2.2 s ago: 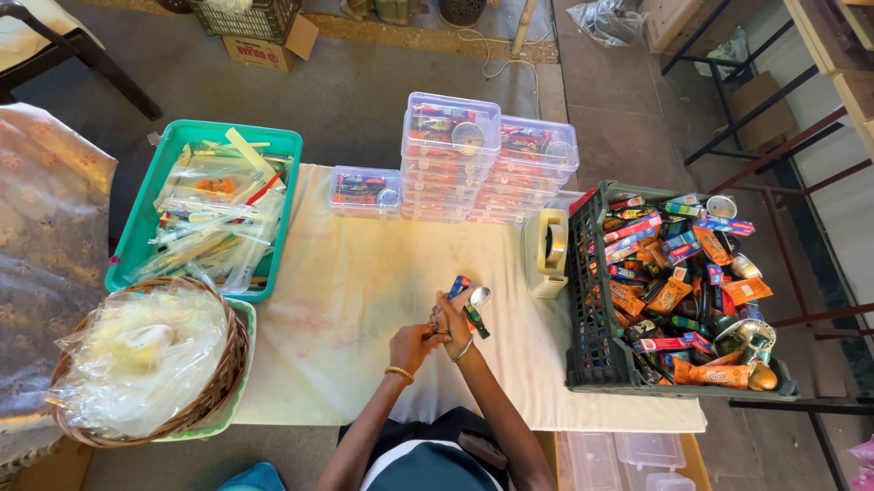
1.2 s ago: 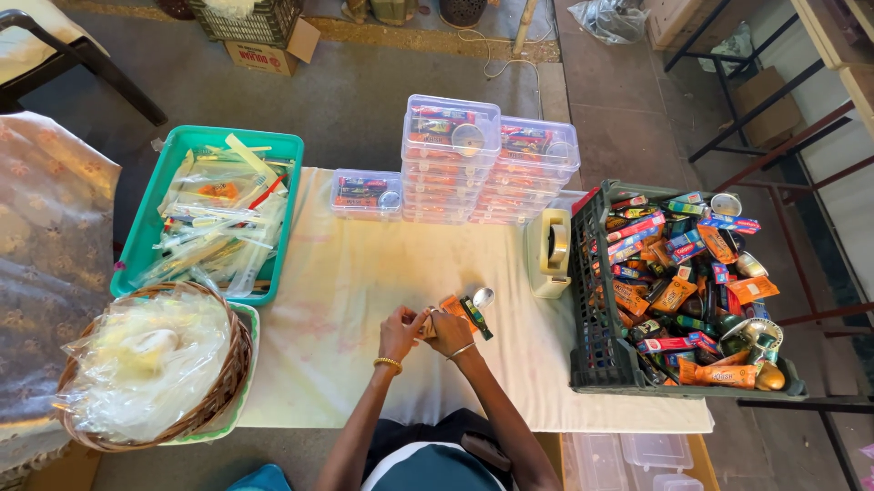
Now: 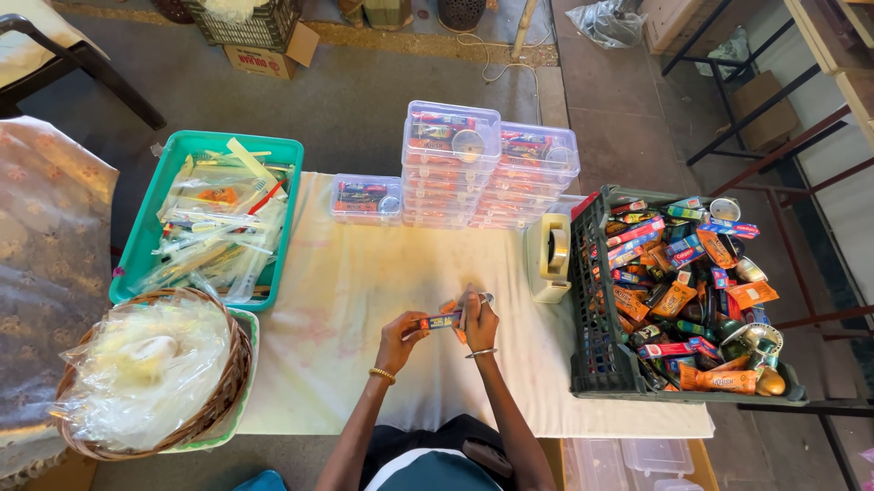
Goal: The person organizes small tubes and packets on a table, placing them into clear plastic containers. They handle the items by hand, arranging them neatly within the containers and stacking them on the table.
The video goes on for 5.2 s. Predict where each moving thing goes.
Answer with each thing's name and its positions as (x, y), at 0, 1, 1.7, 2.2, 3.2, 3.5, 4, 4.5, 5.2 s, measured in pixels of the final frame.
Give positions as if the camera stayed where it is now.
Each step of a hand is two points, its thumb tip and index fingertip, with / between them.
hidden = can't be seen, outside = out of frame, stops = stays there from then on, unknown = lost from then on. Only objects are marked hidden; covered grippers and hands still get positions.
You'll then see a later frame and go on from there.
small red and blue toothpaste box: (438, 322) (446, 308) (436, 318) (430, 325) (438, 328) (438, 294) (414, 319) (415, 316) (435, 295)
small pinkish-brown wiping cloth: (467, 310) (461, 299) (469, 302) (468, 301) (473, 306) (442, 305) (427, 322) (440, 315) (464, 303)
left hand: (427, 331)/(426, 316) (429, 321)/(434, 324) (425, 327)/(423, 312) (427, 335)/(423, 323) (419, 328)/(428, 349) (420, 322)/(408, 313) (420, 315)/(416, 304) (396, 309)/(399, 300) (408, 312)/(411, 314)
right hand: (472, 294)/(463, 300) (456, 289)/(451, 292) (470, 289)/(457, 295) (463, 290)/(453, 291) (473, 290)/(456, 302) (437, 299)/(432, 302) (408, 334)/(414, 322) (420, 319)/(428, 316) (503, 293)/(460, 290)

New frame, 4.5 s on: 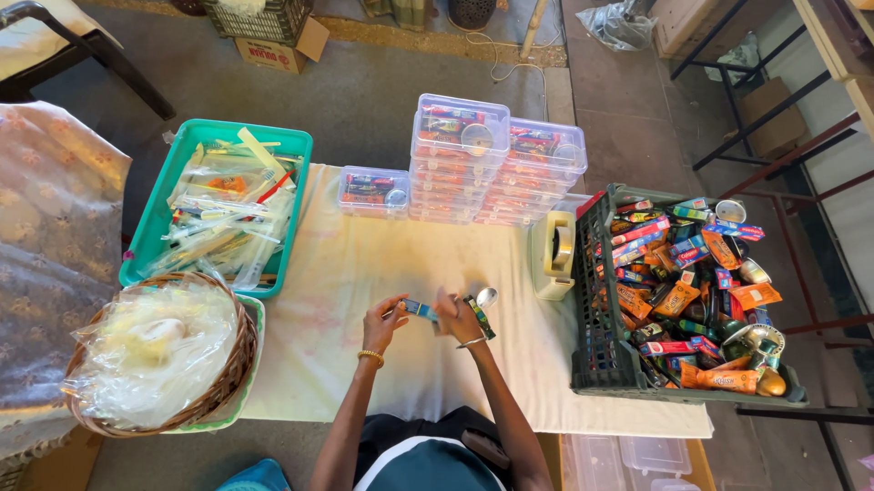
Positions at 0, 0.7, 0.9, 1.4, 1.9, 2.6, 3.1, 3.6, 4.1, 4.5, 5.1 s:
small red and blue toothpaste box: (421, 310) (441, 290) (454, 289) (449, 317) (440, 315) (457, 293) (465, 304) (461, 307) (427, 309) stops
small pinkish-brown wiping cloth: (445, 310) (470, 298) (450, 294) (475, 297) (479, 298) (442, 298) (455, 301) (447, 307) (440, 313) (440, 310) (442, 328)
left hand: (402, 303)/(405, 294) (414, 305)/(417, 307) (431, 304)/(432, 305) (433, 315)/(442, 336) (420, 317)/(417, 315) (445, 330)/(437, 320) (442, 318)/(446, 324) (437, 319)/(438, 336) (420, 305)/(427, 289) (413, 302)/(408, 305) (412, 304)/(413, 298)
right hand: (426, 312)/(434, 310) (509, 289)/(467, 285) (497, 293)/(458, 272) (478, 287)/(468, 294) (467, 289)/(467, 293) (461, 285)/(449, 292) (478, 288)/(461, 296) (468, 284)/(458, 301) (417, 332)/(435, 328) (431, 320)/(434, 301) (426, 336)/(436, 338)

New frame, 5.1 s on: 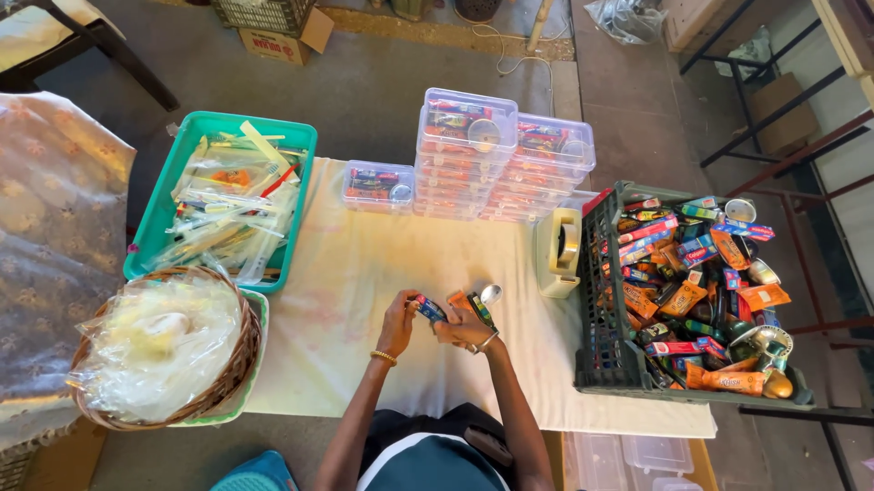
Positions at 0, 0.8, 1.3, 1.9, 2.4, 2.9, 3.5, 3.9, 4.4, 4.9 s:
small red and blue toothpaste box: (429, 308) (450, 313) (379, 290) stops
small orange tube: (463, 306) (463, 306) (463, 306) hidden hidden (423, 311) (418, 300) (414, 291) (409, 280) (415, 310)
small pinkish-brown wiping cloth: (445, 325) (470, 297) (462, 303) (452, 303) (439, 304) (448, 300) hidden hidden hidden (422, 303)
left hand: (415, 300)/(416, 294) (432, 319)/(432, 316) (383, 315)/(358, 301) (409, 321)/(401, 308) (432, 300)/(426, 291) (402, 289)/(433, 290) (395, 287)/(432, 288) (403, 298)/(418, 307) (378, 285)/(412, 276) (383, 287)/(429, 281)
right hand: (429, 332)/(440, 334) (485, 286)/(476, 290) (459, 299)/(466, 296) (448, 316)/(461, 293) (430, 303)/(439, 294) (472, 292)/(463, 305) (425, 307)/(427, 285) (416, 310)/(419, 284) (404, 315)/(399, 289) (433, 296)/(433, 279)

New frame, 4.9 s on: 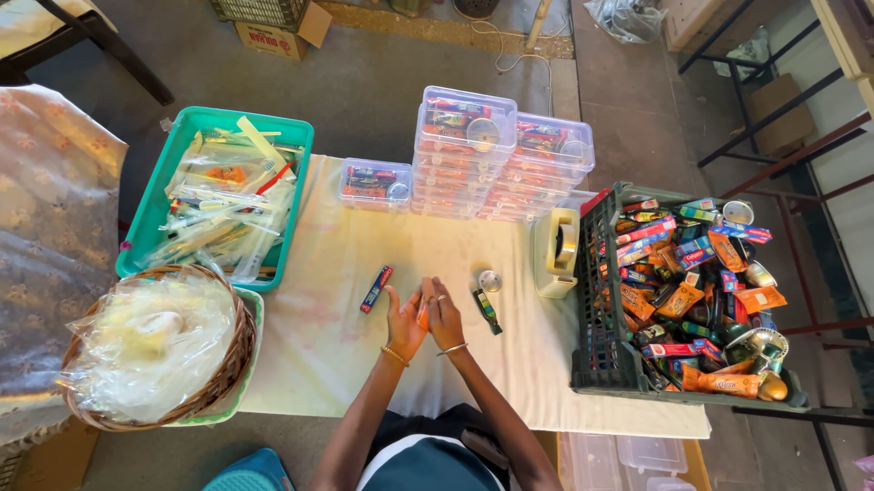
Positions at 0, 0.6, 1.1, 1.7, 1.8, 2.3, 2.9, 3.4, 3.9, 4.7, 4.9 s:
small orange tube: (419, 312) (423, 312) hidden hidden hidden (412, 309) (427, 292) (433, 316) (430, 317) (434, 324) (434, 325)
small pinkish-brown wiping cloth: (425, 303) (426, 294) hidden hidden hidden (423, 297) (437, 297) (449, 296) (438, 300) (443, 297) hidden
left hand: (386, 286)/(432, 281) (388, 286)/(436, 286) (401, 288)/(428, 300) (392, 291)/(416, 294) (383, 281)/(419, 282) (378, 279)/(424, 284) (393, 282)/(433, 282) (439, 317)/(442, 301) (425, 297)/(430, 297) (423, 290)/(459, 303) (411, 279)/(441, 274)
right hand: (435, 296)/(436, 278) (432, 295)/(430, 278) (419, 305)/(423, 286) (419, 304)/(417, 286) (409, 313)/(407, 287) (428, 302)/(434, 283) (413, 314)/(416, 287) (447, 294)/(451, 296) (453, 302)/(454, 295) (452, 293)/(456, 274) (434, 301)/(447, 275)

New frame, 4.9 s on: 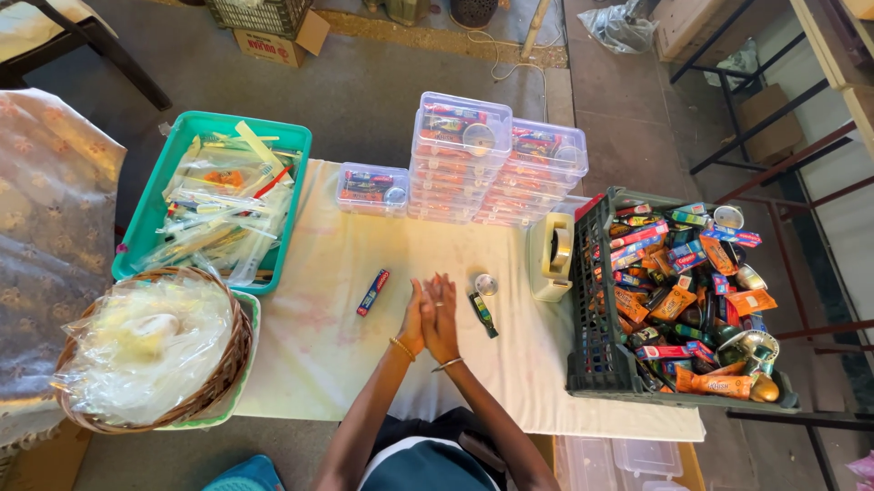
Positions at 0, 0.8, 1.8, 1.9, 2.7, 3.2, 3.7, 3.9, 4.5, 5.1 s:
small orange tube: (434, 327) (433, 331) hidden hidden (424, 297) hidden hidden hidden (420, 310) (426, 330)
small pinkish-brown wiping cloth: hidden hidden hidden hidden hidden hidden hidden (407, 302) (441, 299) (428, 292)
left hand: (412, 280)/(442, 276) (421, 293)/(457, 300) (388, 291)/(428, 292) (407, 292)/(435, 292) (385, 289)/(423, 288) (390, 287)/(421, 296) (387, 285)/(427, 292) (416, 297)/(425, 301) (427, 311)/(419, 308) (417, 296)/(438, 298)
right hand: (435, 302)/(448, 276) (439, 297)/(439, 279) (411, 322)/(403, 304) (421, 310)/(420, 296) (410, 320)/(402, 295) (412, 311)/(404, 292) (404, 316)/(404, 293) (412, 313)/(416, 296) (438, 296)/(446, 297) (430, 300)/(432, 284)

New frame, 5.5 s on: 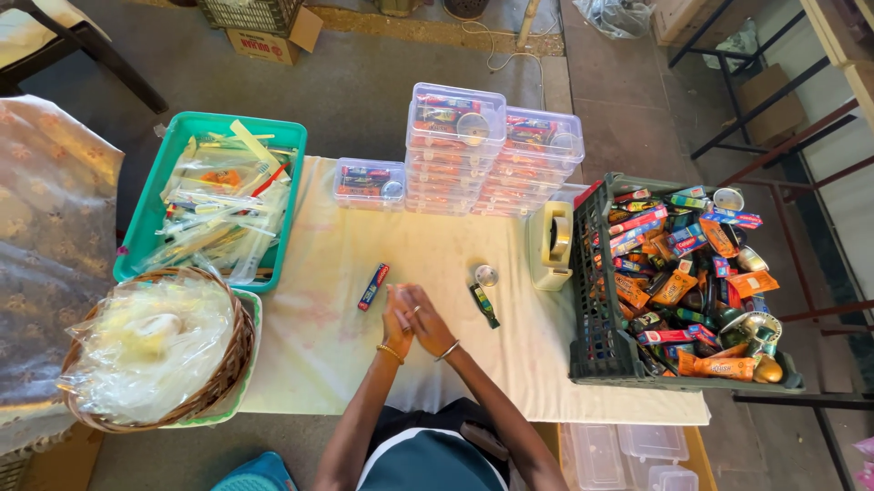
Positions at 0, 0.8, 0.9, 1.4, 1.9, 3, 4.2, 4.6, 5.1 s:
small orange tube: (425, 327) (431, 330) (429, 328) (420, 324) (425, 317) (414, 308) (396, 285) (405, 308) (416, 333)
small pinkish-brown wiping cloth: (397, 293) (432, 295) (431, 290) (426, 300) (439, 296) (444, 291) hidden (398, 299) (438, 308)
left hand: (387, 286)/(411, 285) (439, 310)/(444, 314) (433, 306)/(437, 313) (434, 315)/(408, 305) (429, 326)/(424, 304) (408, 299)/(417, 294) (360, 275)/(401, 273) (410, 295)/(416, 313) (423, 332)/(427, 322)
right hand: (411, 309)/(406, 288) (439, 288)/(440, 301) (441, 289)/(436, 283) (426, 306)/(432, 298) (437, 298)/(444, 300) (453, 300)/(449, 289) (394, 324)/(386, 299) (403, 315)/(407, 292) (441, 298)/(439, 308)

